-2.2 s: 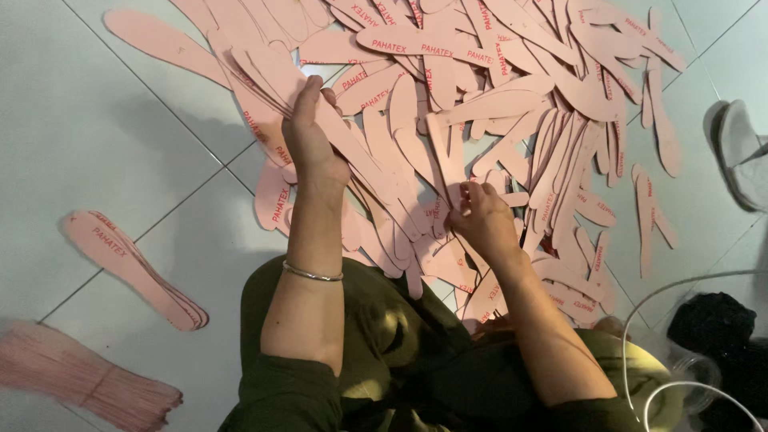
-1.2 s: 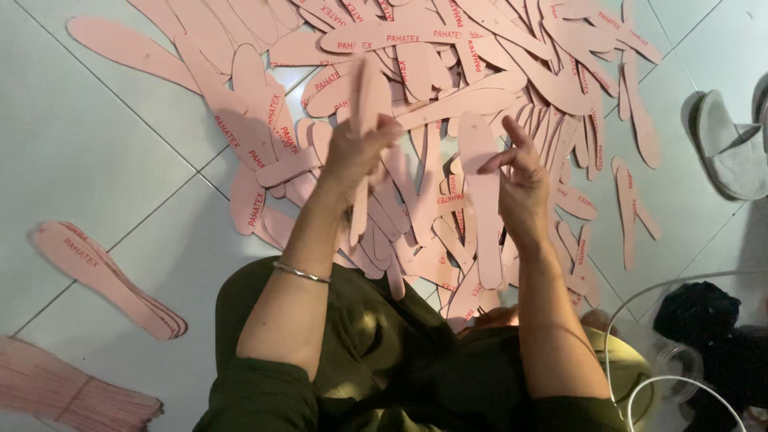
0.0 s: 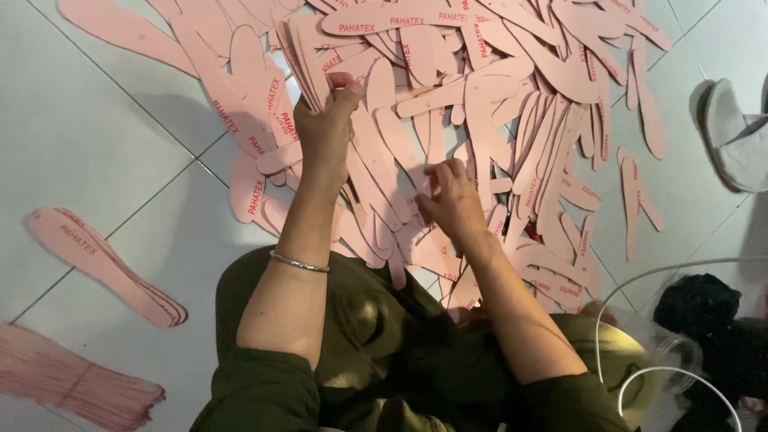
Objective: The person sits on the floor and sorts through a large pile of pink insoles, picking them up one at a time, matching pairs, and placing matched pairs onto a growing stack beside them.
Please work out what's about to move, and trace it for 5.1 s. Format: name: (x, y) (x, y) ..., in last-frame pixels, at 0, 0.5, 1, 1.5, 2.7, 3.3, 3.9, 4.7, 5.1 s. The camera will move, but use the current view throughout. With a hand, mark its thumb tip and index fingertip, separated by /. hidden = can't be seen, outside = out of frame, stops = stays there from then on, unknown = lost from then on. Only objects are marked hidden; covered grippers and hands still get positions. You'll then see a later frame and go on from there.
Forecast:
bunch of pink insoles: (326, 110) (278, 114) (268, 121) (143, 113) outside outside outside outside outside
pink insole: (480, 142) (438, 141) (308, 132) (182, 110) hidden hidden hidden hidden hidden
pink insole: hidden hidden hidden hidden (129, 217) outside outside hidden hidden
left hand: (355, 86)/(348, 82) (304, 86)/(302, 82) (300, 112)/(294, 105) (162, 80)/(153, 80) outside outside outside outside outside
right hand: (420, 198)/(429, 170) (430, 172)/(450, 143) (324, 179)/(340, 147) (272, 252)/(252, 194) (153, 208)/(120, 158) outside outside outside outside

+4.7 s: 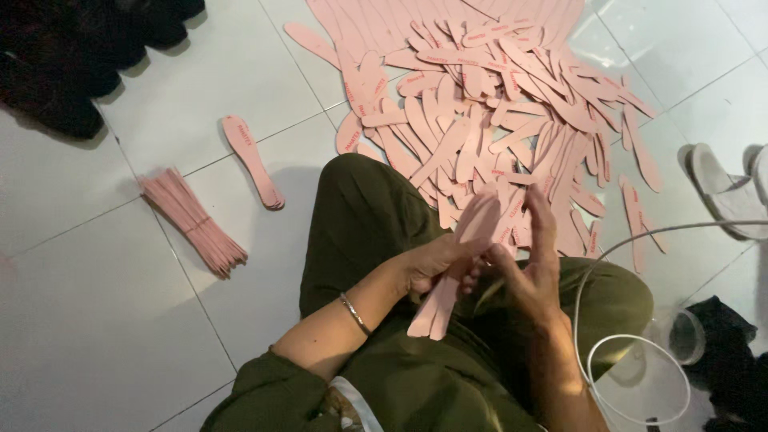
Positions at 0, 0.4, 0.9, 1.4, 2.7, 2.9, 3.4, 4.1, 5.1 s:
bunch of pink insoles: (456, 260) (447, 251) (435, 221) (436, 244) (428, 250) (439, 258) (437, 237) (431, 228) (429, 229)
small stack of pink insoles: (252, 162) (252, 162) (252, 162) (252, 162) (252, 162) (252, 162) (252, 162) (255, 145) (267, 163)
left hand: (487, 248)/(485, 255) (474, 223)/(477, 230) (447, 204)/(441, 193) (437, 208)/(447, 196) (462, 239)/(461, 225) (475, 257)/(488, 250) (402, 166)/(405, 171) (265, 154)/(241, 153) (270, 162)/(259, 149)
right hand: (498, 244)/(531, 198) (484, 230)/(500, 184) (437, 259)/(432, 232) (448, 264)/(444, 246) (478, 243)/(493, 207) (466, 253)/(479, 208) (443, 258)/(439, 246) (435, 244)/(433, 235) (435, 243)/(434, 235)

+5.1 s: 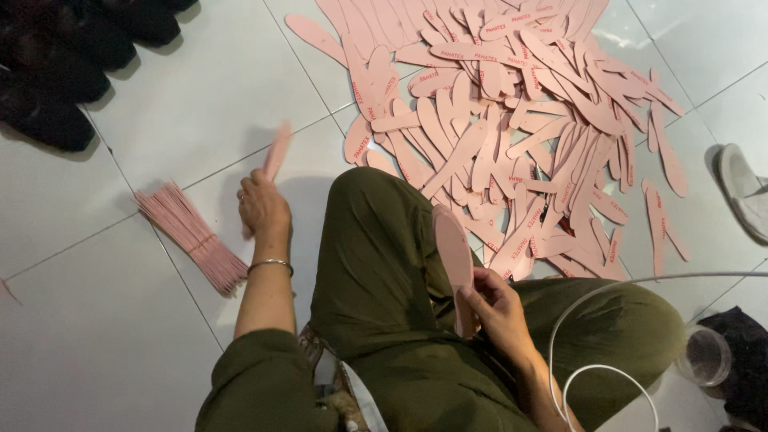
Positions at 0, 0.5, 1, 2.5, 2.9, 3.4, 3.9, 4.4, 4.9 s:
bunch of pink insoles: (458, 269) (438, 247) (446, 255) (490, 322) (494, 319) (321, 166) (255, 173) (257, 161) (258, 166)
small stack of pink insoles: (266, 180) (437, 238) (442, 259) (496, 325) (499, 322) (327, 172) (258, 175) (258, 163) (259, 168)
left hand: (270, 185)/(257, 171) (428, 257)/(440, 243) (464, 291)/(472, 273) (522, 363)/(517, 336) (515, 356)/(517, 318) (372, 182)/(351, 168) (274, 155)/(244, 164) (274, 145)/(239, 148) (263, 167)/(251, 165)
right hand: (466, 288)/(463, 275) (457, 283)/(461, 257) (460, 303)/(482, 262) (521, 314)/(530, 290) (517, 315)/(546, 294) (535, 285)/(556, 245) (505, 267)/(505, 236) (500, 256)/(497, 226) (498, 262)/(494, 236)

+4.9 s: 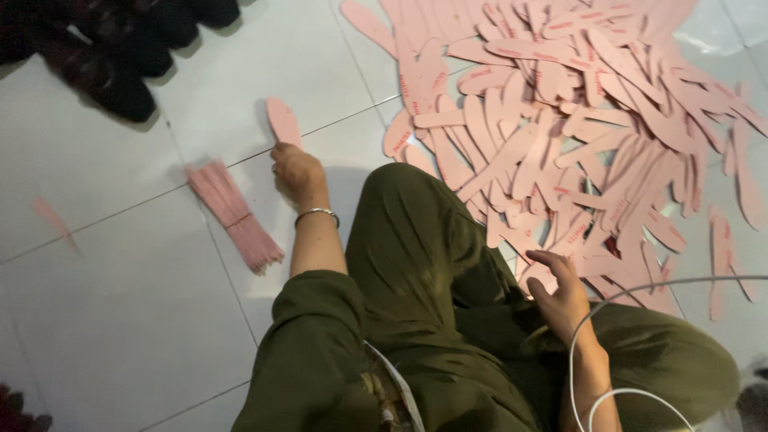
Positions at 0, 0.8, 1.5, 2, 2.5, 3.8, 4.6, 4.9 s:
small stack of pink insoles: (292, 152) (295, 136) stops
pale pink insole: hidden (512, 119) (484, 52) (476, 45) (473, 43) (472, 48) (480, 53) (478, 57)
pink insole: hidden hidden (544, 123) (512, 108) (573, 90) hidden hidden hidden
loose handful of pink insoles: hidden (634, 178) (634, 178) (634, 178) (634, 178) (634, 178) (643, 160) (662, 141)
left hand: (292, 152)/(280, 149) (539, 138)/(521, 107) (499, 41)/(499, 44) (491, 40)/(488, 36) (491, 37)/(487, 33) (489, 46)/(484, 39) (494, 54)/(492, 47) (494, 58)/(492, 51)
right hand: (531, 282)/(531, 252) (537, 158)/(562, 144) (547, 142)/(575, 128) (535, 134)/(540, 138) (499, 164)/(530, 108) (537, 177)/(549, 173) (622, 163)/(642, 159) (646, 133)/(656, 127)

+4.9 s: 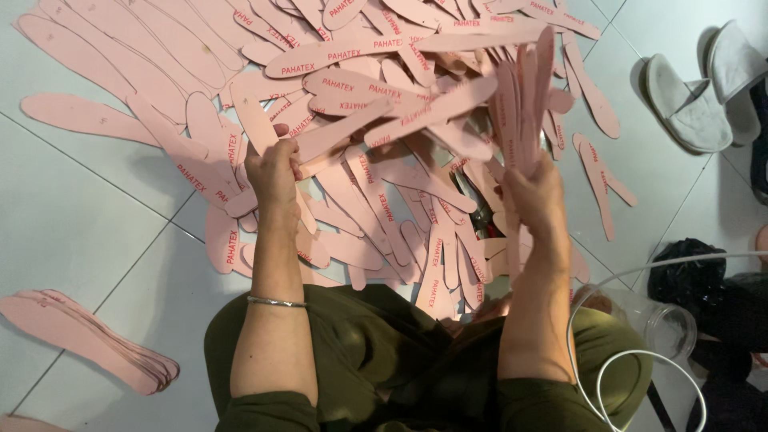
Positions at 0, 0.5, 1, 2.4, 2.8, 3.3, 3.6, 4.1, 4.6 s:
pale pink insole: (270, 150) (275, 154) (271, 153) (322, 158) (299, 157) (313, 159) (305, 164) (346, 170) (343, 172)
loose handful of pink insoles: (526, 138) (531, 138) (403, 167) (406, 156) (406, 156) hidden hidden hidden hidden
pink insole: hidden hidden hidden hidden (358, 167) (358, 166) (358, 81) (329, 62) (329, 62)
pink insole: hidden hidden hidden hidden hidden hidden (394, 110) (393, 132) (381, 136)
left hand: (291, 143)/(285, 131) (292, 146)/(287, 133) (295, 144)/(286, 132) (337, 152)/(337, 145) (299, 126)/(319, 135) (336, 156)/(326, 169) (332, 148)/(318, 130) (379, 166)/(379, 160) (374, 167)/(372, 163)
right hand: (510, 169)/(517, 150) (518, 186)/(508, 164) (404, 204)/(429, 159) (411, 179)/(421, 145) (365, 208)/(364, 191) (400, 167)/(398, 164) (425, 149)/(433, 141) (405, 170)/(396, 160) (396, 183)/(381, 166)

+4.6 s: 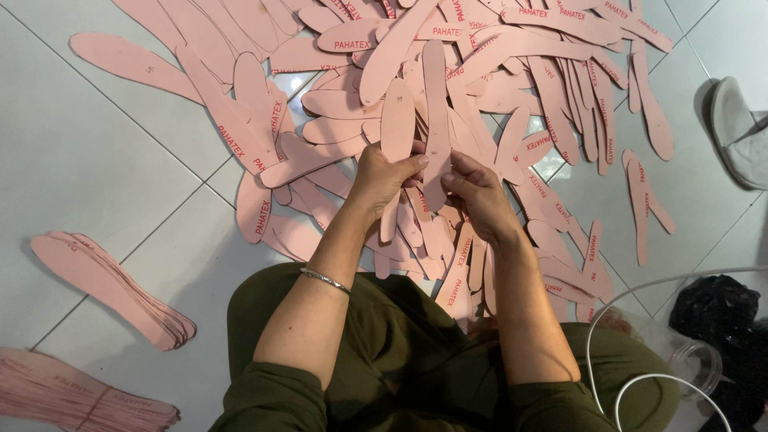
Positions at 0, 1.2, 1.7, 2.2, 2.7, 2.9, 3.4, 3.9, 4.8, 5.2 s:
pale pink insole: (394, 158) (371, 149) (364, 149) (363, 149) (372, 150) (353, 143) (380, 158) (409, 162) (344, 133) (345, 133)
pink insole: (436, 126) (345, 53) (345, 53) hidden hidden hidden hidden hidden hidden hidden
pink PAHATEX insole: hidden (400, 112) (391, 118) (389, 114) (395, 116) (383, 119) (420, 130) hidden hidden hidden
pink insole: hidden (396, 208) (448, 160) (476, 185) (479, 137) (490, 143) (466, 153) (440, 159) hidden hidden
left hand: (427, 158)/(424, 153) (396, 137)/(395, 149) (386, 133)/(386, 142) (402, 136)/(391, 135) (411, 142)/(403, 142) (384, 131)/(381, 136) (408, 147)/(401, 159) (438, 176)/(438, 161) (369, 119)/(369, 110) (371, 129)/(358, 106)
right hand: (445, 177)/(432, 157) (418, 184)/(417, 172) (453, 170)/(457, 148) (482, 194)/(492, 190) (474, 149)/(467, 135) (501, 141)/(494, 132) (480, 152)/(472, 133) (442, 166)/(442, 147) (478, 161)/(492, 141) (470, 176)/(480, 154)

